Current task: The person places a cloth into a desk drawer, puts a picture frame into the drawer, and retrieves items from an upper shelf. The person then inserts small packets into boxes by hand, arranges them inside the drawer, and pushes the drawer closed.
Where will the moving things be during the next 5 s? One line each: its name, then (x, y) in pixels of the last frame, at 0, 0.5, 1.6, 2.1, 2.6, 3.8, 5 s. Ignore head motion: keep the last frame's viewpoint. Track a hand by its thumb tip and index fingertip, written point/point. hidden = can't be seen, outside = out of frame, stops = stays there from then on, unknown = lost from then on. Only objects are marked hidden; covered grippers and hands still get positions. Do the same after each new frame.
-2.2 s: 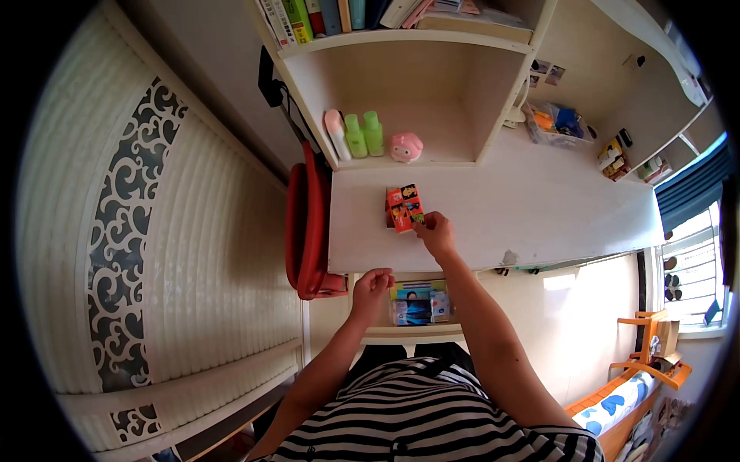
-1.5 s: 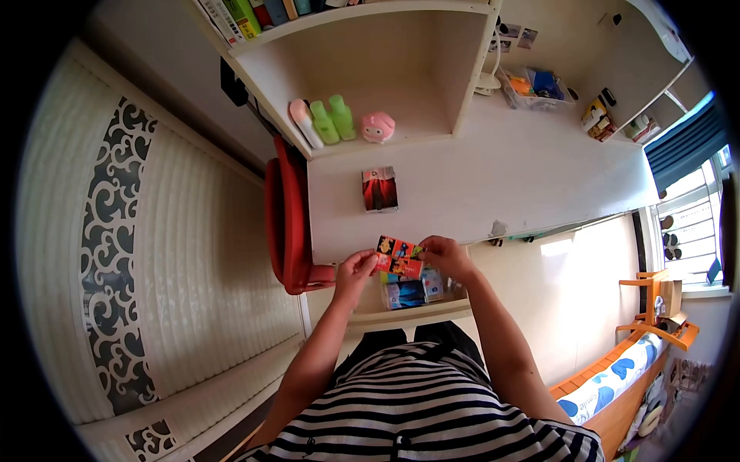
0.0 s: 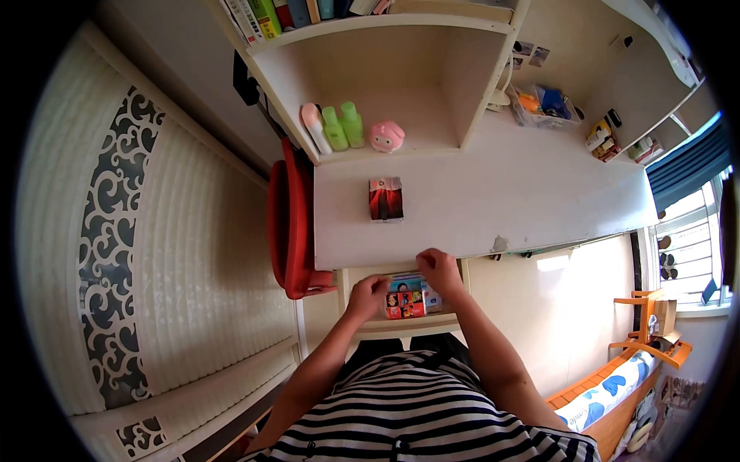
red and black packet: (385, 199) (386, 198) (408, 272) (406, 302) stops
blue and black packet: hidden hidden (386, 201) (386, 201) (386, 201) (393, 204) (406, 284)
left hand: (390, 284)/(388, 283) (373, 219)/(368, 208) (387, 273)/(388, 272) (388, 305)/(384, 301) (385, 308)/(379, 297) (384, 226)/(382, 215) (388, 286)/(388, 285)
right hand: (420, 256)/(422, 253) (403, 211)/(405, 204) (430, 265)/(425, 259) (426, 287)/(426, 279) (430, 286)/(431, 281) (406, 219)/(412, 215) (425, 280)/(428, 271)

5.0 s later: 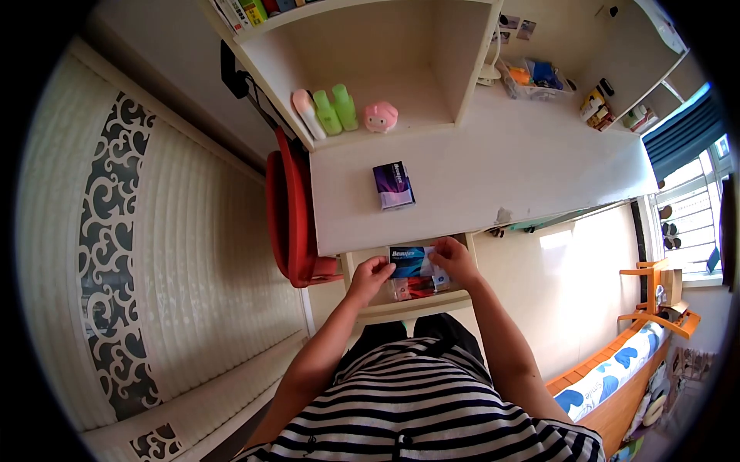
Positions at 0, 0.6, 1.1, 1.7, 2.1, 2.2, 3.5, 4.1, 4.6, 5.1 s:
blue and black packet: (413, 261) (419, 279) (415, 282) (413, 281) stops
purple and black packet: (393, 185) (393, 185) (393, 185) (393, 185) (393, 185) (393, 185) (391, 181) (379, 239) (370, 278) (373, 275)
left hand: (395, 264)/(395, 265) (401, 285)/(396, 284) (394, 287)/(387, 281) (404, 292)/(388, 268) (402, 295)/(395, 276) (401, 295)/(395, 280) (384, 241)/(388, 236) (366, 238)/(368, 235) (355, 271)/(356, 263) (361, 280)/(361, 272)
right hand: (432, 256)/(434, 246) (434, 271)/(437, 259) (433, 272)/(440, 267) (426, 277)/(431, 272) (425, 280)/(431, 274) (431, 275)/(437, 273) (397, 198)/(409, 184) (396, 256)/(404, 249) (380, 269)/(382, 263) (386, 269)/(385, 263)

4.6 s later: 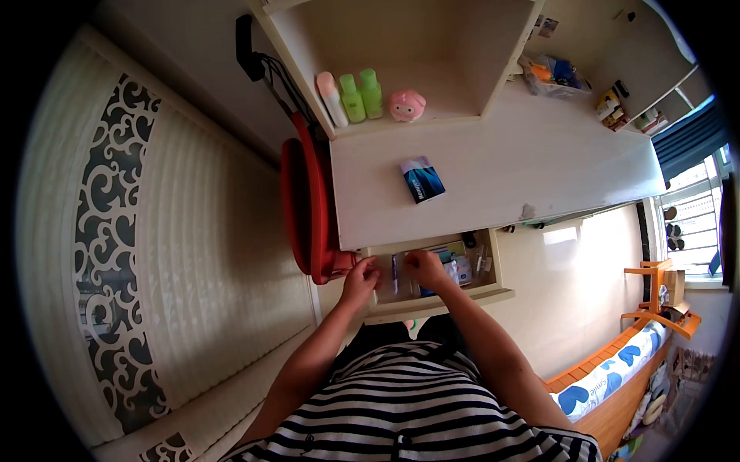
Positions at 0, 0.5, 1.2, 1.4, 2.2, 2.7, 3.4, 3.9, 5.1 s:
blue and black packet: (422, 179) (422, 179) (422, 179) (422, 179) (427, 185) (400, 242) (393, 276) (397, 279) (398, 289)
left hand: (378, 266)/(378, 258) (382, 275)/(382, 267) (376, 271)/(379, 266) (383, 264)/(387, 259) (406, 212)/(403, 199) (390, 245)/(389, 240) (376, 272)/(374, 267) (377, 269)/(377, 261) (380, 263)/(385, 255)
right hand: (404, 264)/(406, 258) (410, 264)/(408, 257) (408, 248)/(405, 241) (437, 201)/(435, 193) (433, 203)/(443, 194) (414, 242)/(421, 229) (398, 260)/(399, 253) (409, 263)/(402, 257) (432, 200)/(441, 192)

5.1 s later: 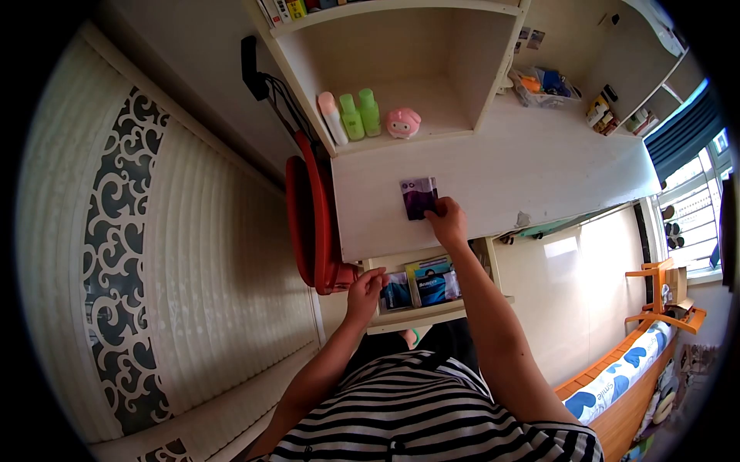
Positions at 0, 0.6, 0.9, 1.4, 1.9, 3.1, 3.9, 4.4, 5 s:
purple and black packet: (419, 198) (395, 279) (394, 285) (393, 289) (396, 290) hidden hidden hidden hidden
red and black packet: hidden (423, 197) (423, 197) (423, 197) (423, 197) (394, 286) (403, 289) stops
left hand: (379, 274)/(383, 267) (388, 276)/(386, 266) (379, 282)/(374, 269) (378, 286)/(375, 274) (389, 281)/(387, 270) (381, 280)/(376, 268) (391, 281)/(394, 268) (393, 277)/(399, 263) (397, 278)/(402, 264)
right hand: (427, 212)/(436, 203) (410, 276)/(413, 266) (404, 273)/(407, 267) (410, 280)/(409, 273) (438, 208)/(444, 200) (406, 294)/(413, 290) (423, 298)/(425, 297) (440, 301)/(440, 299) (435, 301)/(436, 298)

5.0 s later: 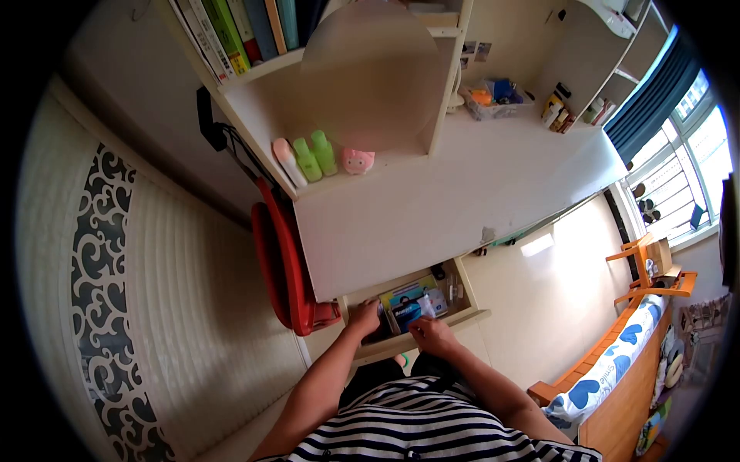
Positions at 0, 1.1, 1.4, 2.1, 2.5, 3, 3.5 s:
cream desk drawer: (407, 306) (408, 313) (407, 310) (399, 295) (396, 296) (397, 290) (395, 283)
left hand: (372, 313)/(376, 299) (375, 366)/(376, 353) (374, 363)/(379, 341) (365, 334)/(359, 296) (364, 333)/(344, 294) (359, 319)/(346, 288) (352, 301)/(344, 277)
right hand: (411, 330)/(412, 328) (438, 342)/(435, 332) (438, 339)/(435, 330) (430, 311)/(428, 289) (444, 303)/(446, 262) (440, 292)/(441, 260) (432, 274)/(438, 255)

